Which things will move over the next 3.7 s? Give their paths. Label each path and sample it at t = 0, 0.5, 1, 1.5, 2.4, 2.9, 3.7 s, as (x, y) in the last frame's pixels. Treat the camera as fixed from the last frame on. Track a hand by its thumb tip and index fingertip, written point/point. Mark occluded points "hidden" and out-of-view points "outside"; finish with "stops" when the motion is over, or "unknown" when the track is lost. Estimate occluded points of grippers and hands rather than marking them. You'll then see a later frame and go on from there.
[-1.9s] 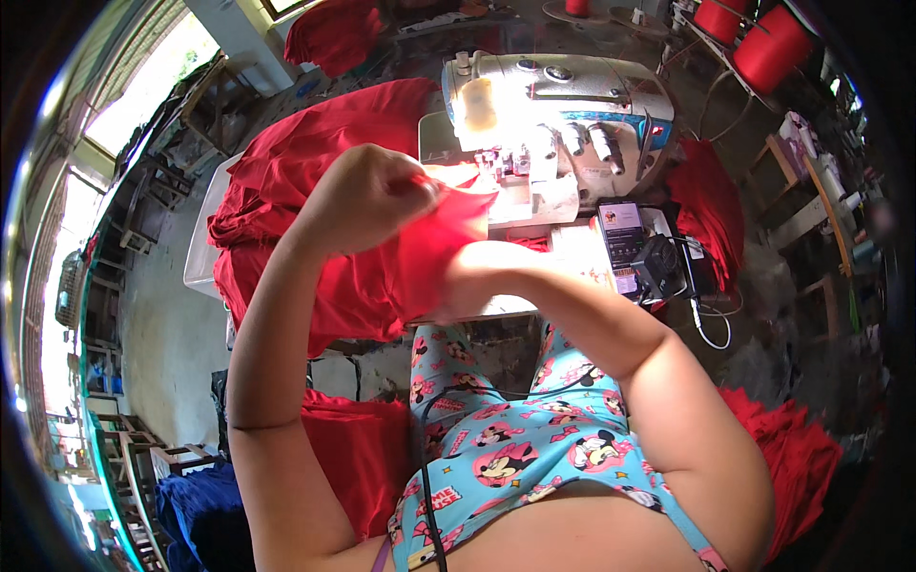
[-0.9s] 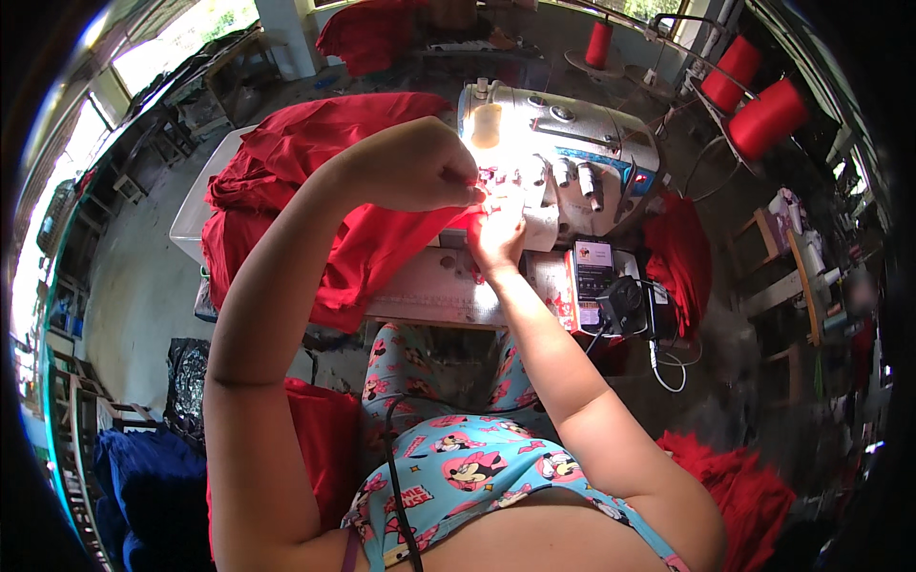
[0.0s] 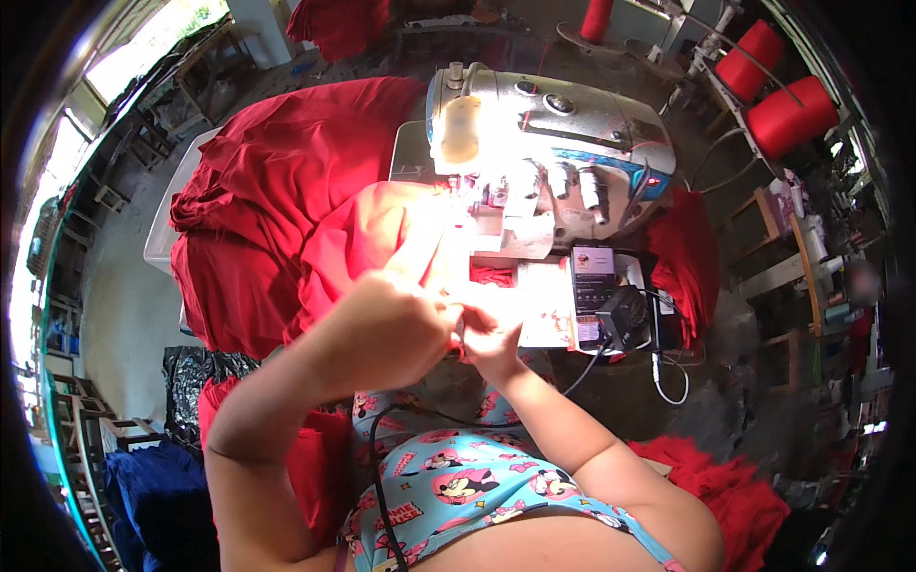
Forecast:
large red garment: (372, 240) (354, 226) (364, 238) (357, 232) (363, 228) (365, 228) (377, 251)
left hand: (438, 335)/(440, 313) (452, 234)/(447, 233) (482, 293)/(478, 289) (468, 221)/(455, 218) (454, 250)/(461, 229) (455, 251)/(465, 223) (301, 207)/(305, 206)
right hand: (453, 315)/(446, 294) (476, 247)/(467, 229) (380, 306)/(364, 270) (385, 301)/(377, 273) (419, 288)/(423, 268) (411, 286)/(417, 270) (426, 397)/(400, 384)

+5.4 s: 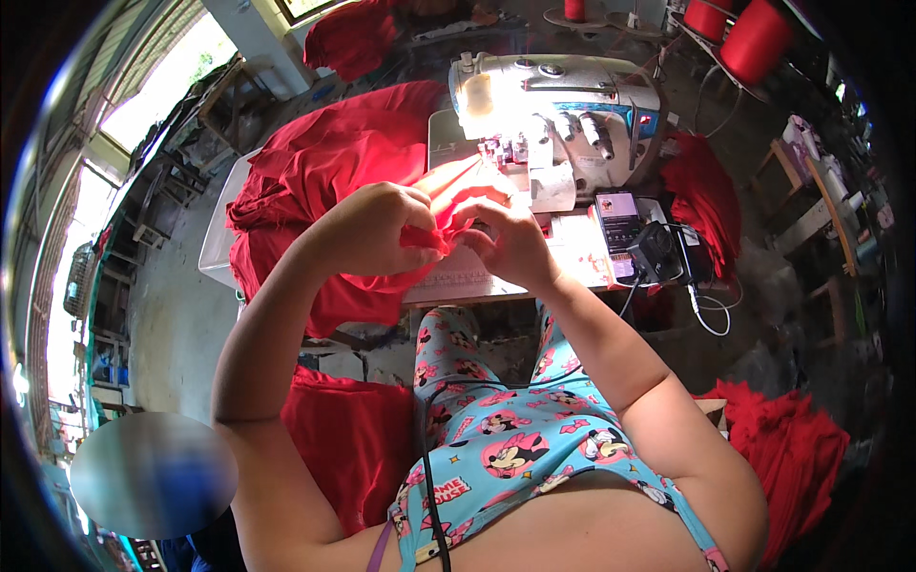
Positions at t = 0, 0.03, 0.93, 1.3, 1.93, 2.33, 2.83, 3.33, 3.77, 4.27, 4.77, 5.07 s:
large red garment: (429, 236) (430, 236) (430, 251) (413, 233) (415, 200) (408, 198) (447, 197) (432, 169) (419, 184) (416, 180) (415, 166) (391, 175)
left hand: (428, 258)/(421, 242) (429, 257)/(423, 241) (457, 229)/(435, 227) (455, 184)/(441, 182) (492, 218)/(489, 213) (493, 190)/(486, 191) (464, 191)/(478, 147) (466, 220)/(473, 210) (475, 226)/(499, 203) (471, 225)/(493, 202) (468, 209)/(493, 188) (463, 187)/(476, 171)
right hand: (456, 238)/(459, 221) (459, 235)/(461, 220) (484, 219)/(499, 203) (494, 193)/(489, 182) (506, 217)/(503, 200) (463, 278)/(460, 253) (499, 176)/(489, 157) (495, 166)/(488, 158) (509, 244)/(500, 229) (511, 230)/(498, 211) (505, 212)/(499, 200) (492, 230)/(480, 216)

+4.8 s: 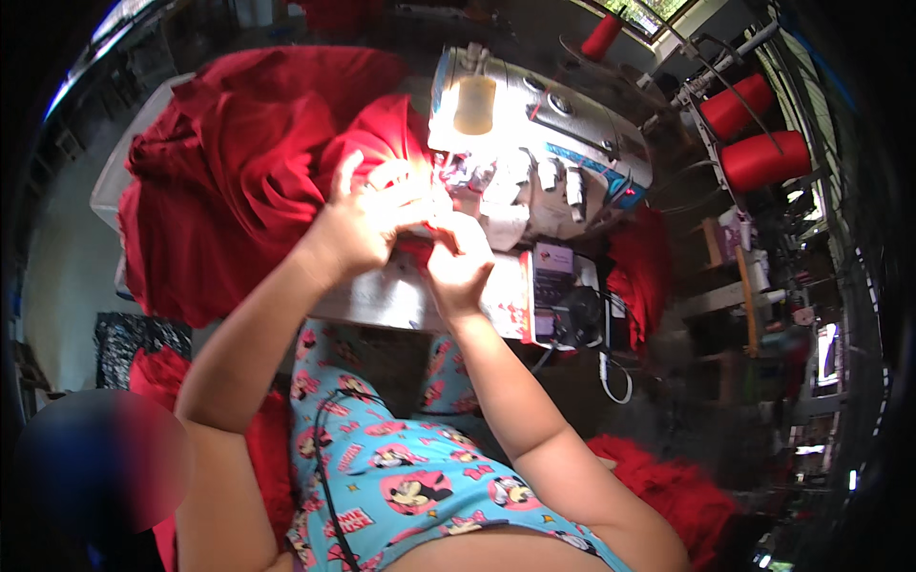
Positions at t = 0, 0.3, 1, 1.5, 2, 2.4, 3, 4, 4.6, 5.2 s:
large red garment: (351, 150) (317, 164) (352, 308) (238, 280) (281, 231) (279, 232) (278, 257) (296, 308) (350, 270) (417, 312)
left hand: (397, 222)/(434, 207) (397, 192)/(418, 177) (392, 259)/(431, 248) (208, 87)/(219, 67) (249, 225)/(245, 257) (273, 270)/(266, 289) (339, 305)/(291, 321) (294, 215)/(295, 189) (319, 231)/(296, 172) (257, 237)/(236, 192)
right hand: (436, 234)/(434, 219) (417, 252)/(409, 234) (305, 364)/(287, 337) (393, 292)/(384, 271) (388, 281)/(360, 258) (388, 284)/(361, 258) (312, 281)/(334, 291) (403, 215)/(400, 197) (366, 249)/(368, 240) (649, 270)/(653, 268)

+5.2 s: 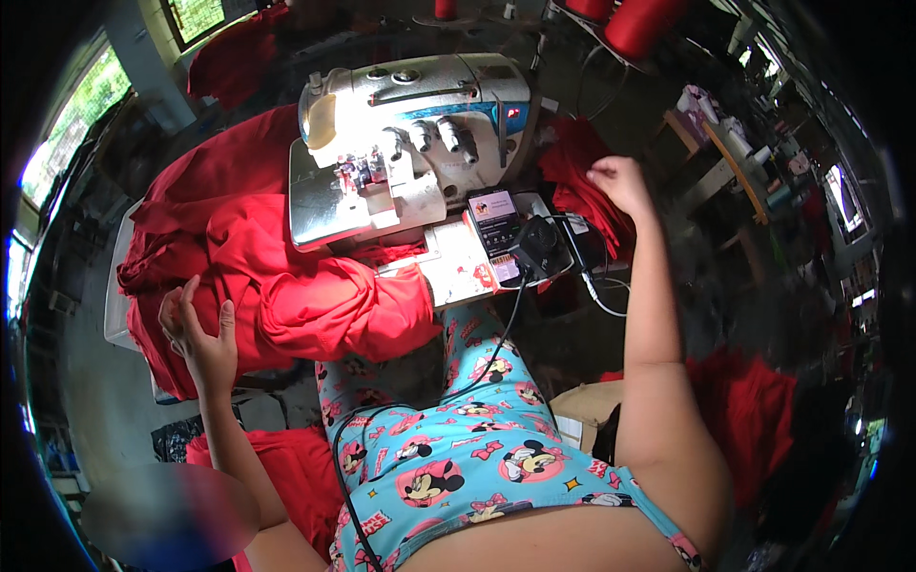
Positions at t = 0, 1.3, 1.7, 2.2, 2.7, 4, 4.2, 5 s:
large red garment: (315, 286) (315, 286) (315, 286) (315, 286) (315, 286) (208, 289) (207, 287) (158, 315)
small red fabric piece: (587, 183) (301, 351) (306, 381) (338, 379) (351, 336) (348, 340) (347, 339) (313, 349)
left hand: (227, 303)/(197, 277) (287, 313)/(291, 297) (292, 323)/(309, 302) (289, 373)/(285, 366) (305, 307)/(293, 309) (308, 305)/(298, 306) (310, 304)/(298, 306) (266, 313)/(269, 309)
right hand: (588, 174)/(591, 171) (331, 415)/(318, 397) (325, 351)/(328, 325) (369, 369)/(362, 357) (359, 294)/(372, 290) (323, 298)/(329, 296) (321, 295)/(326, 294) (293, 308)/(289, 294)

